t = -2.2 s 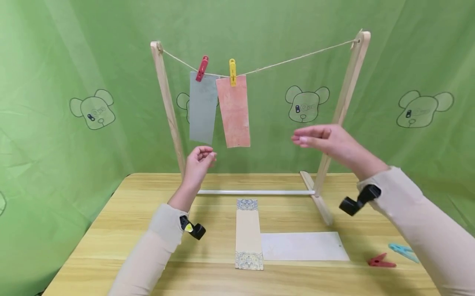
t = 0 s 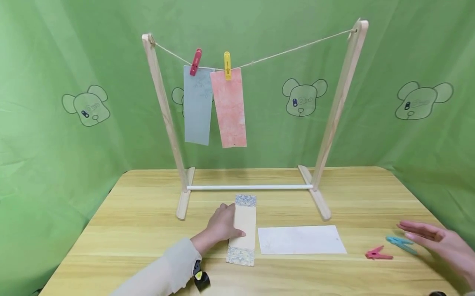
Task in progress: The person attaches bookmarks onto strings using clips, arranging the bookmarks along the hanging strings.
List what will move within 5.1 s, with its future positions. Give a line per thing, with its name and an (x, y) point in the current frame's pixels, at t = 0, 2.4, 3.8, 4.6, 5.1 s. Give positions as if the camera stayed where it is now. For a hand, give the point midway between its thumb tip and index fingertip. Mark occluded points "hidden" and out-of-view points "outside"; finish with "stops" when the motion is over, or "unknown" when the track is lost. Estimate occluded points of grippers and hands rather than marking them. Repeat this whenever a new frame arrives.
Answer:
cream bookmark with patterned ends: (243, 229) (236, 224) (242, 202) (255, 171) (258, 150)
blue clothespin: (401, 244) hidden (325, 175) (299, 135) (291, 108)
left hand: (251, 218) (242, 213) (244, 194) (254, 169) (256, 153)

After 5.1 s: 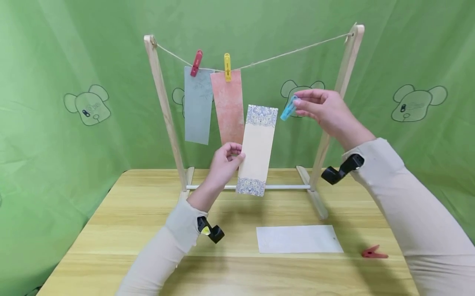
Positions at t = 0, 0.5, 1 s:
cream bookmark with patterned ends: (257, 150) (261, 136) (258, 126)
blue clothespin: (289, 109) (277, 83) (272, 55)
left hand: (255, 153) (259, 140) (258, 132)
right hand: (303, 102) (291, 75) (287, 50)

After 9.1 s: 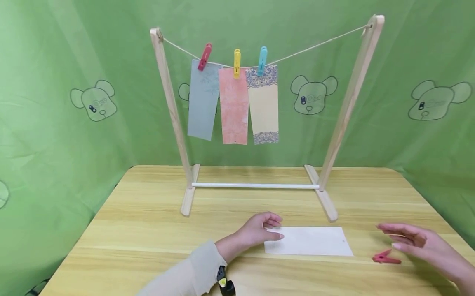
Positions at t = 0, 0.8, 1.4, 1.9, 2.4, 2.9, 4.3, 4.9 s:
white bookmark: (307, 241) (308, 241) (306, 238) (303, 239) (298, 241) (294, 233) (286, 169) (285, 138)
red clothespin: (385, 258) (385, 258) (385, 256) (381, 253) (366, 237) (343, 210) (317, 138) (315, 91)
left hand: (294, 227) (302, 230) (297, 234) (293, 236) (290, 231) (288, 224) (279, 176) (277, 152)
right hand: (396, 233) (398, 246) (398, 249) (398, 248) (381, 232) (359, 205) (332, 133) (332, 86)

